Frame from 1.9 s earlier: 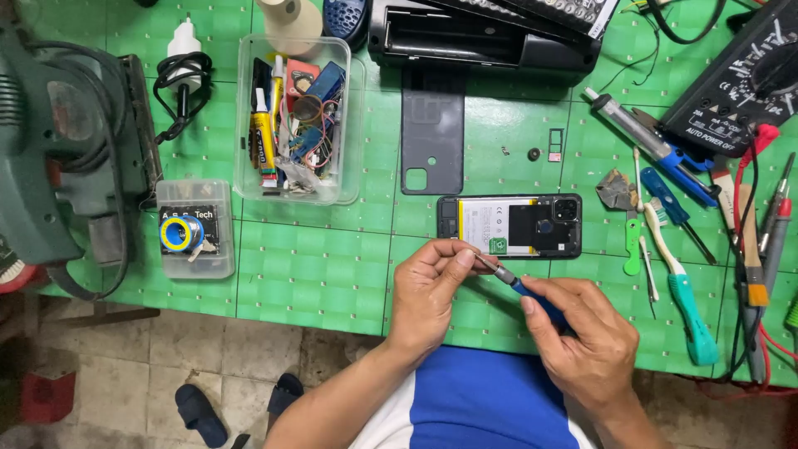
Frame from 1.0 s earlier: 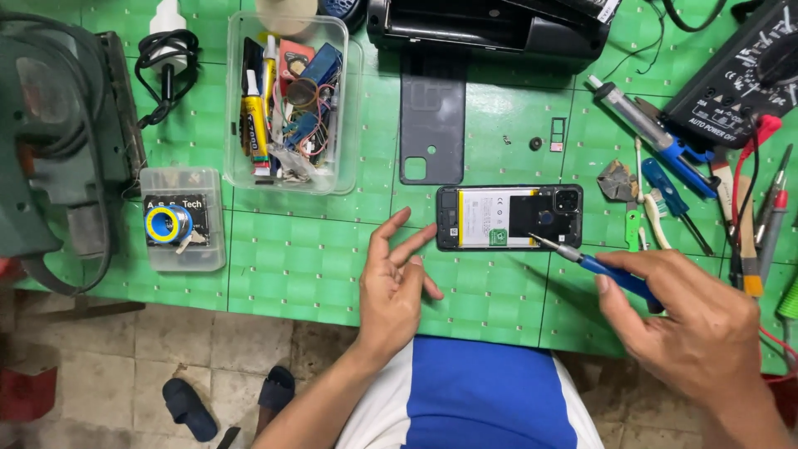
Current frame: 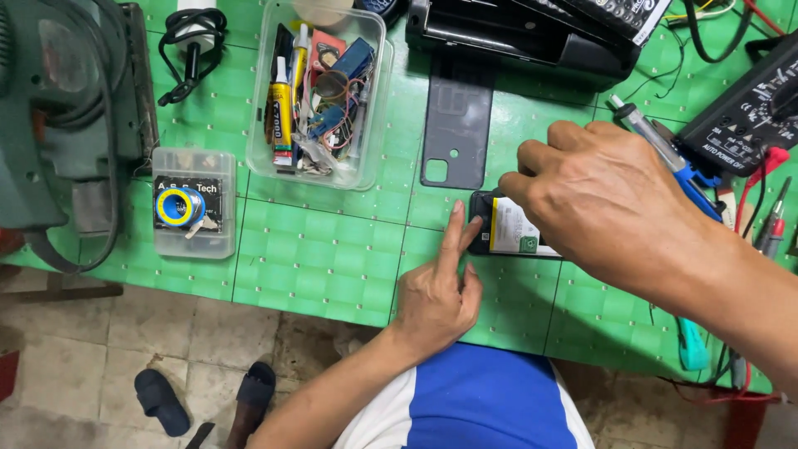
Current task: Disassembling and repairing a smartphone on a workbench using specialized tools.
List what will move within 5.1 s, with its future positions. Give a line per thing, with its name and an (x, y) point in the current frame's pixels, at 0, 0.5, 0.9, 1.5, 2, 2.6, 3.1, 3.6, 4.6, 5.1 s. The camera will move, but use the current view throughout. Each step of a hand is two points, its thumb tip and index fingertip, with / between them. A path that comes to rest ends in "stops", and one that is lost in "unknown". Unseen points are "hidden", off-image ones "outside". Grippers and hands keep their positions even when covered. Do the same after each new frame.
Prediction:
right hand: (553, 192)/(552, 211) (546, 192)/(540, 209) (526, 196)/(530, 210) (519, 184)/(502, 187) (535, 191)/(519, 204) (525, 183)/(505, 184) (526, 191)/(523, 207) (522, 189)/(514, 197) (516, 198)/(513, 210) (515, 180)/(503, 186)

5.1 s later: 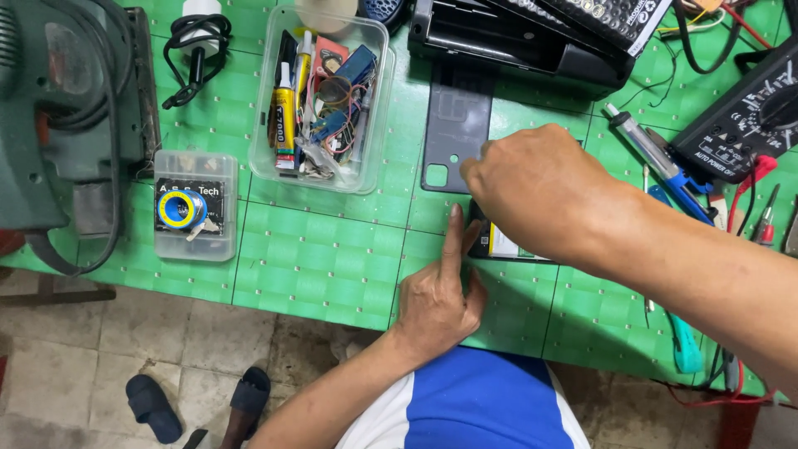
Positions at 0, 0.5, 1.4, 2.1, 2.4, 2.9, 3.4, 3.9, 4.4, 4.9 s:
blue-handled precision screwdriver: hidden hidden hidden (624, 196) (595, 187) (578, 167) (596, 172) (597, 183) stops
left hand: (467, 274)/(451, 215) (467, 279)/(451, 214) (466, 277)/(456, 216) (472, 270)/(452, 212) (469, 267)/(443, 210) (469, 267)/(444, 209) (487, 251)/(481, 222) (536, 180)/(536, 145) (532, 159)/(527, 151) (535, 162)/(536, 149)
right hand: (512, 185)/(500, 191) (504, 203)/(505, 212) (513, 191)/(512, 202) (623, 201)/(624, 182) (597, 191)/(596, 176) (583, 167)/(576, 155) (597, 175)/(593, 160) (602, 185)/(597, 170) stops

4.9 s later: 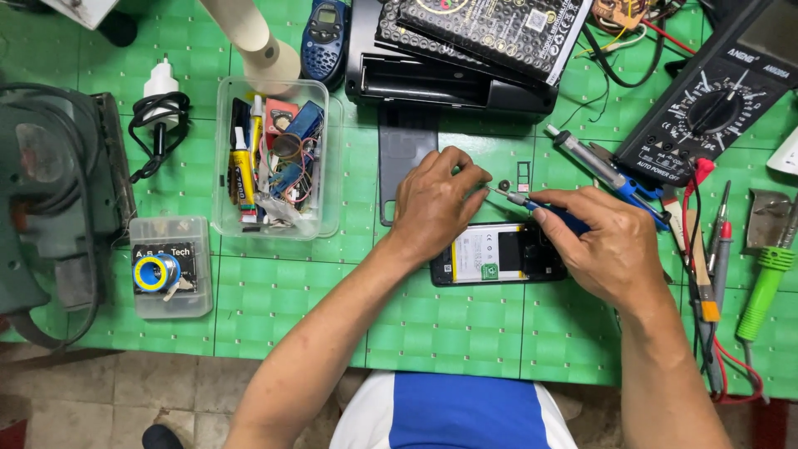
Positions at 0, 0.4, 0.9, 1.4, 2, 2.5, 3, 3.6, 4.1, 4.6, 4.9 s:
blue-handled precision screwdriver: (536, 207) (539, 208) (538, 224) (524, 227) (527, 232) (528, 235) (530, 239) (526, 245) hidden hidden hidden
left hand: (485, 190)/(483, 178) (477, 191)/(476, 175) (477, 184)/(492, 170) (474, 185)/(482, 183) (474, 186)/(484, 189) (477, 189)/(485, 191) (481, 193)/(488, 195) (398, 249)/(400, 232) (455, 314)/(437, 273) (462, 310)/(438, 260) (461, 308)/(438, 260)
right hand: (540, 208)/(535, 196) (544, 211)/(540, 196) (540, 230)/(539, 206) (525, 237)/(527, 210) (528, 243)/(529, 217) (530, 244)/(531, 219) (534, 248)/(530, 222) (532, 254)/(529, 234) (497, 234)/(499, 246) (483, 229)/(490, 247) (479, 230)/(488, 247)

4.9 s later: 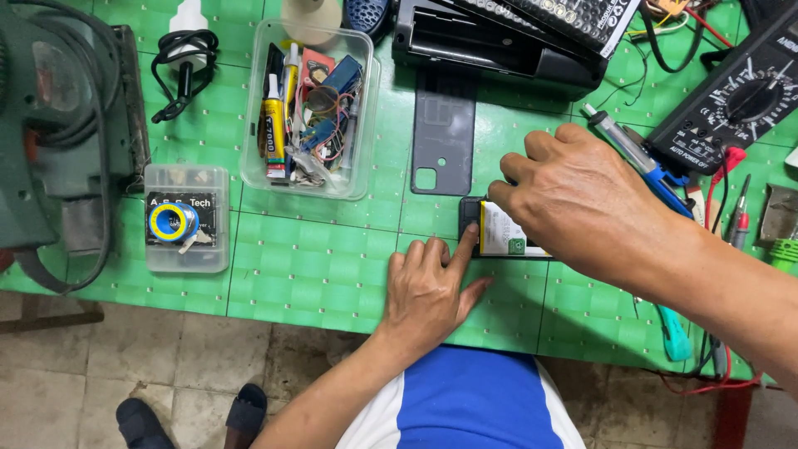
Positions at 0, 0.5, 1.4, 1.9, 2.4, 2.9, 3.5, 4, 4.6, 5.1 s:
left hand: (490, 278)/(474, 227) (489, 272)/(472, 228) (475, 268)/(456, 227) (474, 268)/(457, 227) (475, 268)/(459, 228) (472, 270)/(456, 228) (472, 268)/(457, 227) (473, 266)/(459, 227) (480, 266)/(462, 228) (472, 260)/(459, 224)
right hand: (524, 195)/(532, 213) (541, 190)/(503, 186) (533, 189)/(504, 188) (533, 195)/(532, 210) (519, 179)/(498, 180) (542, 188)/(539, 201) (527, 178)/(521, 186) (521, 181)/(518, 191) (516, 172)/(527, 176) (516, 197)/(512, 211)

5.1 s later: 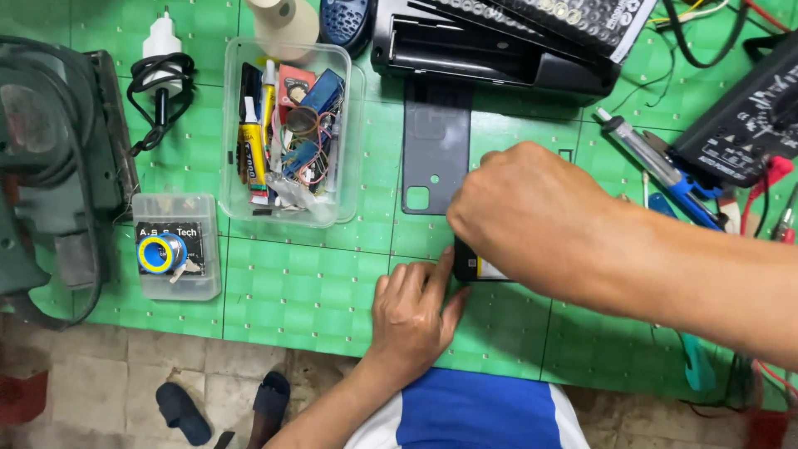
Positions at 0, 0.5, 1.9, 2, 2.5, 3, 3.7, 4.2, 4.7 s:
blue-handled precision screwdriver: hidden hidden (623, 317) (624, 316) (620, 314) (621, 312) (642, 272) (609, 205) (640, 270)
left hand: (465, 286)/(450, 249) (464, 287)/(451, 252) (503, 167)/(493, 166) (503, 169)/(499, 162) (498, 156)/(499, 166) (491, 147)/(494, 166) (456, 322)/(457, 327) (446, 320)/(454, 324) (448, 248)/(446, 245)
right hand: (509, 226)/(504, 241) (518, 219)/(503, 236) (624, 324)/(634, 309) (626, 323)/(636, 308) (621, 319)/(632, 306) (622, 318)/(632, 304) (649, 277)/(653, 263) (614, 210)/(618, 200) (649, 285)/(647, 274)

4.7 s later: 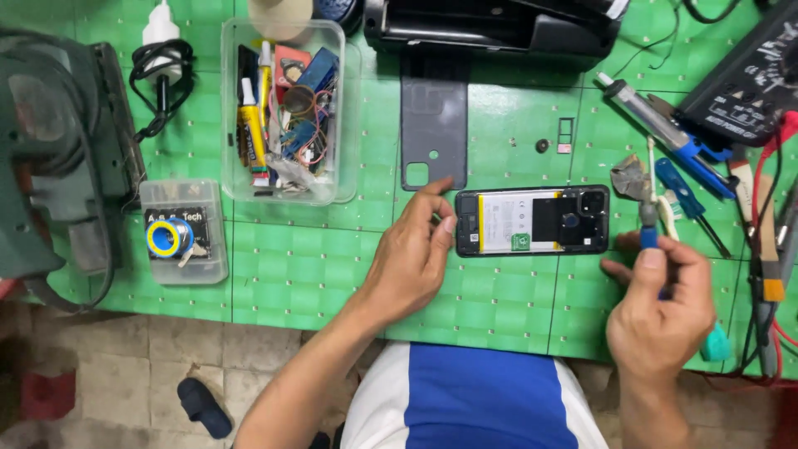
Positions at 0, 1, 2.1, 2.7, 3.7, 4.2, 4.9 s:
blue-handled precision screwdriver: (648, 237) (595, 202) (524, 143) (537, 124) (579, 269) (548, 284) (534, 285)
opened smartphone with exposed battery: (532, 221) (504, 222) (466, 216) (474, 192) stops
left hand: (449, 221)/(448, 220) (428, 247)/(431, 250) (414, 253)/(419, 253) (424, 213)/(426, 215) (428, 258)/(435, 265) (474, 246)/(477, 255) (470, 248)/(474, 256)
right hand: (658, 251)/(656, 242) (603, 210)/(599, 200) (532, 150)/(525, 144) (546, 134)/(534, 125) (582, 276)/(584, 254) (551, 292)/(549, 270) (536, 292)/(534, 273)

